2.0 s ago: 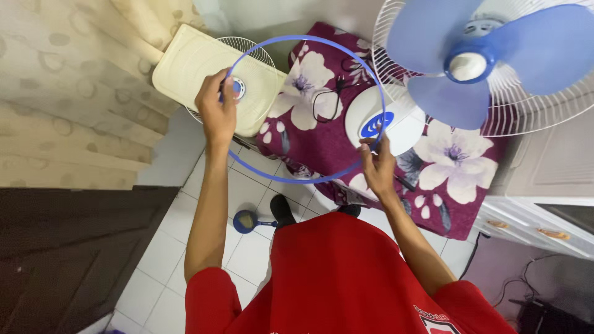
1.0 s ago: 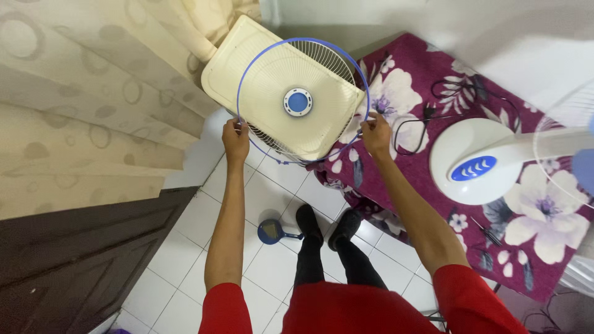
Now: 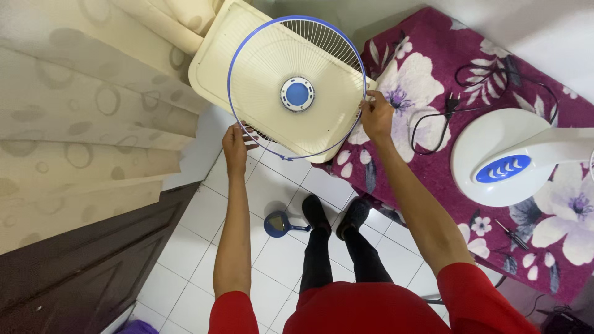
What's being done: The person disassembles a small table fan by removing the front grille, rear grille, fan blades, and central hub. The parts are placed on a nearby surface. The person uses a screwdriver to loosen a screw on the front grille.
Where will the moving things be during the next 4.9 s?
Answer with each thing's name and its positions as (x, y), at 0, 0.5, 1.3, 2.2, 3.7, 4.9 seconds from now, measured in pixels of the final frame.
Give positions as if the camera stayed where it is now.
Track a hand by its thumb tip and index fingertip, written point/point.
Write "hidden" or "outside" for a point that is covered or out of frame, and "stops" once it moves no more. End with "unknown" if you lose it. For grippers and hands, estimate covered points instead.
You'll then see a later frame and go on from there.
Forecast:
left hand: (237, 123)/(248, 123) (243, 125)/(243, 123) (245, 130)/(234, 118) (249, 128)/(244, 122) (239, 122)/(227, 111) (248, 129)/(228, 122)
right hand: (364, 102)/(367, 94) (365, 104)/(371, 97) (344, 126)/(356, 110) (350, 119)/(358, 107) (358, 104)/(361, 95) (354, 125)/(361, 112)

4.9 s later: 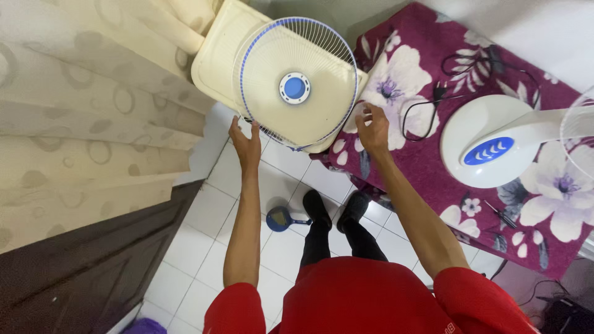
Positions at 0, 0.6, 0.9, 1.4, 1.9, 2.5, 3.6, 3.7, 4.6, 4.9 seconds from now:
white table fan body with rear grille: (536, 130) (536, 130) (536, 130) (536, 130) (570, 115) outside outside stops
left hand: (256, 122)/(236, 116) (329, 154)/(320, 119) (401, 166)/(409, 127) (592, 154)/outside outside outside outside outside outside outside
right hand: (358, 116)/(365, 103) (384, 153)/(404, 130) (453, 181)/(484, 160) outside outside outside outside outside outside outside

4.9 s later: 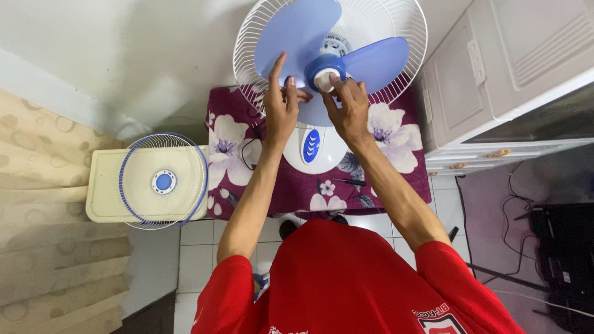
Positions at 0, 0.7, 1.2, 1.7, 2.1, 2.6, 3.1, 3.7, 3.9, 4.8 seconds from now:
left hand: (294, 79)/(282, 54) (294, 83)/(280, 60) (292, 80)/(279, 58) (290, 78)/(277, 57) (291, 79)/(278, 58) (292, 80)/(278, 58) (292, 82)/(279, 61) (337, 92)/(327, 70) (335, 91)/(329, 71) (336, 92)/(325, 77)
right hand: (323, 91)/(330, 74) (324, 97)/(339, 74) (333, 102)/(342, 74) (325, 106)/(334, 89) (324, 105)/(335, 90) (321, 96)/(338, 81) (321, 91)/(336, 83) (343, 91)/(345, 99) (348, 92)/(350, 87) (377, 66)/(370, 54)

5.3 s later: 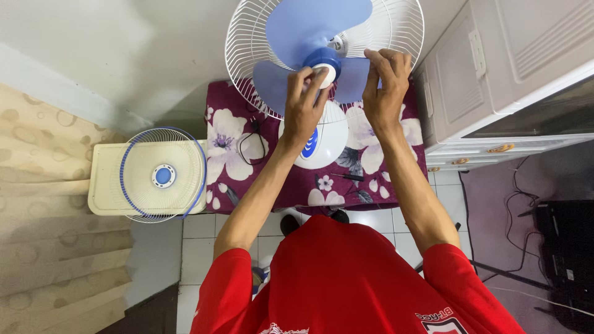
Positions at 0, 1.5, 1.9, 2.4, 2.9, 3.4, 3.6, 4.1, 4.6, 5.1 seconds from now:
white blade-locking cap: (323, 75) (320, 79) (304, 99) (281, 158) (237, 199) (226, 187) (226, 180) stops
left hand: (333, 88)/(328, 69) (330, 91)/(324, 75) (314, 109)/(302, 94) (288, 176)/(275, 161) (239, 206)/(231, 198) (230, 190)/(224, 186) (230, 183)/(224, 179) (225, 184)/(222, 181) (224, 174)/(223, 170) (301, 125)/(291, 106)
right hand: (373, 62)/(366, 52) (374, 75)/(370, 60) (335, 126)/(341, 134) (289, 162)/(285, 149) (241, 210)/(239, 192) (229, 194)/(228, 183) (229, 187)/(230, 178) (232, 186)/(233, 176) (273, 184)/(274, 176) (353, 143)/(353, 136)

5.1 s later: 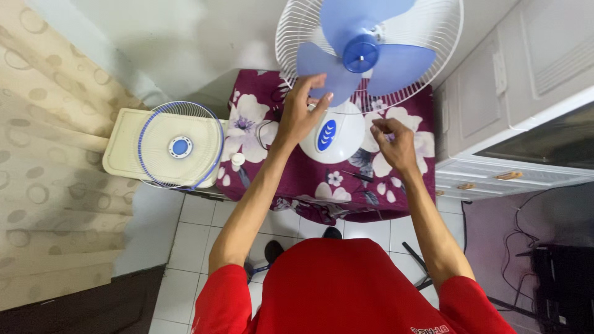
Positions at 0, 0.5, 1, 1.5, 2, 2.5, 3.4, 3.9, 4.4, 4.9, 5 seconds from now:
blue three-blade fan propeller: (360, 54) (355, 57) (354, 56) (358, 56) (359, 55) (357, 64) (359, 68) (368, 74) (377, 77) (369, 95) (370, 99)
white table fan body with rear grille: (355, 70) (355, 70) (355, 70) (355, 70) (355, 70) (355, 70) (351, 72) (348, 71) (343, 81) stops
left hand: (329, 96)/(323, 76) (346, 52)/(318, 15) (338, 48)/(331, 8) (330, 34)/outside (318, 33)/(304, 1) (320, 40)/(306, 4) (297, 3)/outside (294, 1)/outside (308, 70)/(285, 48) (325, 103)/(322, 95) (326, 104)/(322, 99)
right hand: (374, 130)/(375, 124) (386, 75)/(398, 61) (355, 57)/(376, 40) (352, 56)/(375, 43) (353, 58)/(377, 45) (359, 63)/(373, 53) (360, 67)/(377, 53) (370, 74)/(385, 57) (386, 79)/(381, 78) (390, 105)/(385, 103) (406, 102)/(409, 100)

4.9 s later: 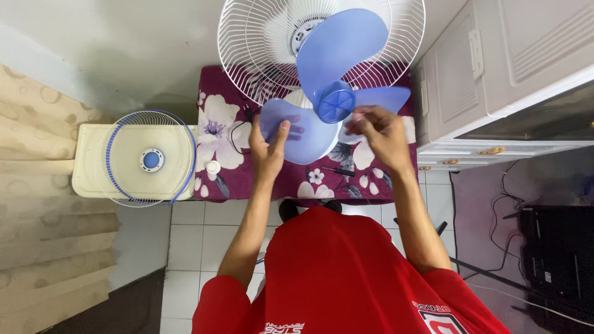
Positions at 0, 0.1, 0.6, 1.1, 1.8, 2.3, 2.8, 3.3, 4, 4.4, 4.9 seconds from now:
blue three-blade fan propeller: (335, 102) (336, 109) (345, 128) (280, 147) (112, 178) (111, 173) (127, 155) (130, 158) stops
white table fan body with rear grille: (315, 67) (315, 67) (315, 67) (315, 67) (315, 67) (315, 67) (315, 67) (315, 67) (315, 67) (315, 67) (303, 57)
left hand: (286, 122)/(283, 111) (288, 122)/(284, 115) (300, 136)/(274, 116) (234, 170)/(204, 155) (127, 227)/(95, 222) (93, 209)/(72, 193) (111, 178)/(92, 174) (126, 180)/(104, 176) (126, 160)/(107, 146) (190, 126)/(183, 108) (289, 58)/(271, 25)
right hand: (357, 115)/(353, 111) (374, 112)/(377, 108) (382, 128)/(383, 116) (317, 145)/(317, 135) (154, 194)/(150, 184) (152, 157)/(148, 132) (161, 148)/(162, 130) (152, 155)/(159, 142) (169, 155)/(172, 139) (241, 133)/(246, 120) (362, 37)/(390, 20)

